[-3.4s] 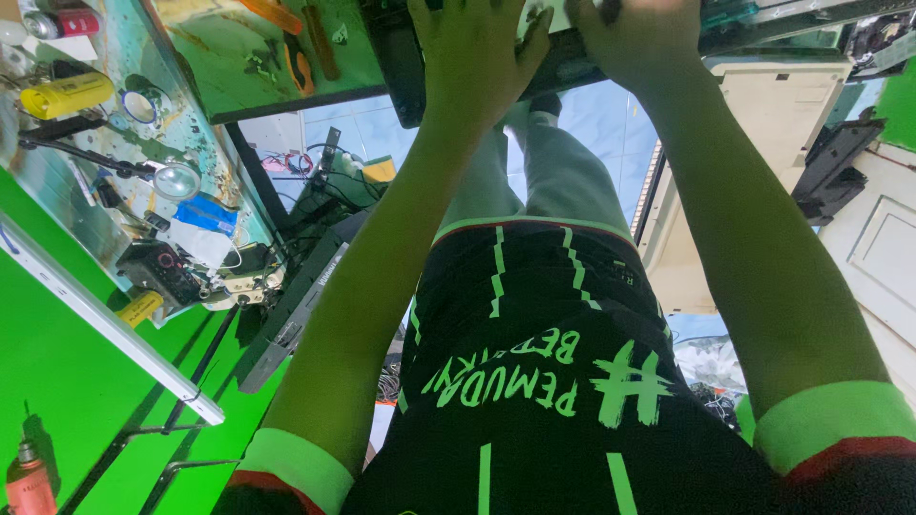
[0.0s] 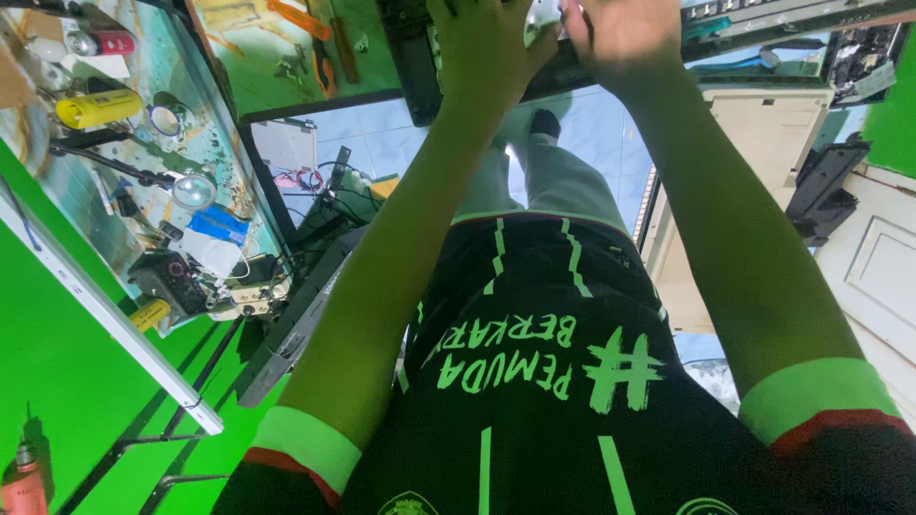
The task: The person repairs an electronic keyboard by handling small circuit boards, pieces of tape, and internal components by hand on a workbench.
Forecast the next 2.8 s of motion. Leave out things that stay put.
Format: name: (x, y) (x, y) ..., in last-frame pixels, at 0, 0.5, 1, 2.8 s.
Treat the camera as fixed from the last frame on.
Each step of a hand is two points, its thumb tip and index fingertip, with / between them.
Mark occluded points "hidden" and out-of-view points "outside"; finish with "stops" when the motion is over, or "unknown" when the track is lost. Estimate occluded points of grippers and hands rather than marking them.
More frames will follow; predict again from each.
right hand: (578, 8)/outside (576, 9)/(609, 9) (573, 14)/outside (591, 14)/(594, 8)

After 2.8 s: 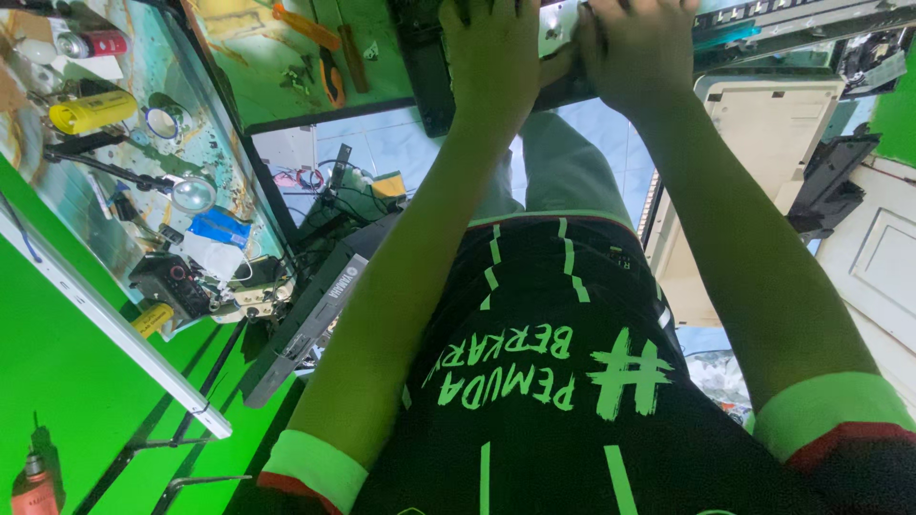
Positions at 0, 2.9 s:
small pale circuit board: (555, 24) (533, 21)
right hand: (593, 18)/(596, 12) (568, 21)/outside

